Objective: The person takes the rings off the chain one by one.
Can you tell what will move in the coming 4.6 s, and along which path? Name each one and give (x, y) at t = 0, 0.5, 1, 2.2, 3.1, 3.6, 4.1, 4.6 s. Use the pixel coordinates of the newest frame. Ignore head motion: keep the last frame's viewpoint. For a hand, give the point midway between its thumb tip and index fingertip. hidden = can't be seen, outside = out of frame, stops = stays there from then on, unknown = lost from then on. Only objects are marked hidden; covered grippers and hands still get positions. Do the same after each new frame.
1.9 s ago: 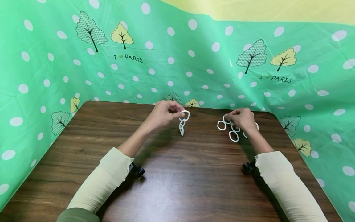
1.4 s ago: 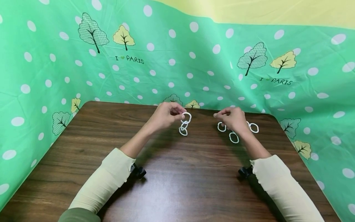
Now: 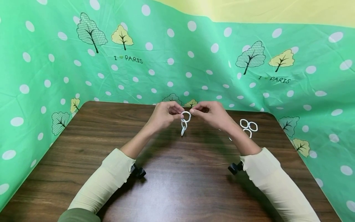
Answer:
white plastic chain ring: (186, 117) (186, 117) (185, 116) (186, 115) (189, 118) (190, 119) (196, 119) (210, 126)
left hand: (189, 115) (189, 115) (188, 114) (187, 126) stops
right hand: (196, 112) (192, 114) (192, 113) (195, 110) (198, 118) (200, 121) (206, 121) (219, 127)

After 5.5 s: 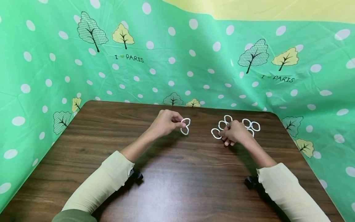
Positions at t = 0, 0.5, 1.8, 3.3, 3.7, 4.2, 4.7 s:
left hand: (190, 125) (190, 125) (192, 126) (193, 126) (192, 126) (192, 130) (194, 133)
right hand: (227, 136) (228, 136) (216, 129) (196, 122) (195, 122) (197, 119) (198, 119)

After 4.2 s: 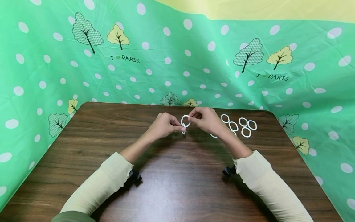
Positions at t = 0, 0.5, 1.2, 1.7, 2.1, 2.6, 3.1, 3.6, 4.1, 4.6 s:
white plastic chain ring: (186, 121) (187, 122) (190, 123) (189, 125) (191, 123) (191, 123) (193, 122) (199, 127) (200, 134) (200, 134)
right hand: (194, 119) (195, 119) (198, 120) (199, 123) (202, 122) (203, 122) (205, 121) (207, 125) (206, 130) (206, 130)

